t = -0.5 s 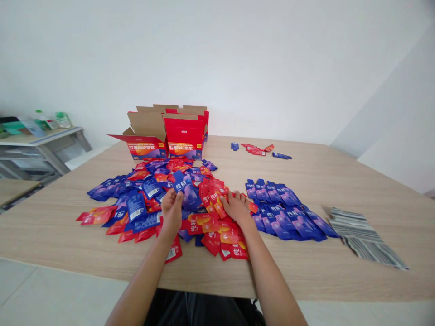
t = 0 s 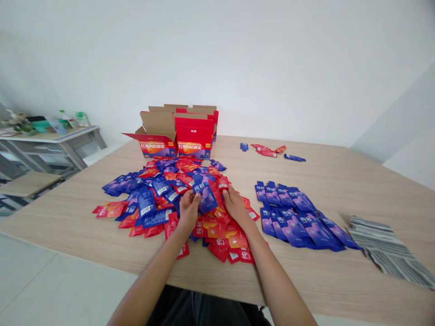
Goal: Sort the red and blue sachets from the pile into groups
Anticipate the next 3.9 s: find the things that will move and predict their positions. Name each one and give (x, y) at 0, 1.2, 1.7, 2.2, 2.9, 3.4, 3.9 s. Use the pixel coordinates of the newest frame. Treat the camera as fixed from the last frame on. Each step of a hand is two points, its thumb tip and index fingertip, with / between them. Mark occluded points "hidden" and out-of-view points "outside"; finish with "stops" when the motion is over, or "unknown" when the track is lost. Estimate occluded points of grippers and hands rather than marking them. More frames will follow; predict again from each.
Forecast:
blue sachet: (204, 194) (289, 193) (296, 201) (293, 207) stops
pile of red and blue sachets: (182, 201) (182, 201) (184, 201) (183, 196) (184, 180) stops
red sachet with barcode: (181, 246) (169, 231) (172, 219) (175, 212) (174, 187) (172, 188) (169, 189)
red sachet: (206, 227) (206, 227) (206, 227) (196, 223) (190, 194) (193, 193) (179, 207)
left hand: (200, 193)/(198, 192) (176, 251)/(165, 215) (183, 234)/(168, 203) (184, 228)/(170, 197) (184, 200)/(169, 178) (181, 197)/(167, 182) (178, 214)/(177, 199)
right hand: (222, 191)/(223, 186) (285, 191)/(288, 187) (275, 195)/(280, 192) (192, 243)/(195, 212) (189, 206)/(193, 187) (198, 198)/(199, 193) unknown

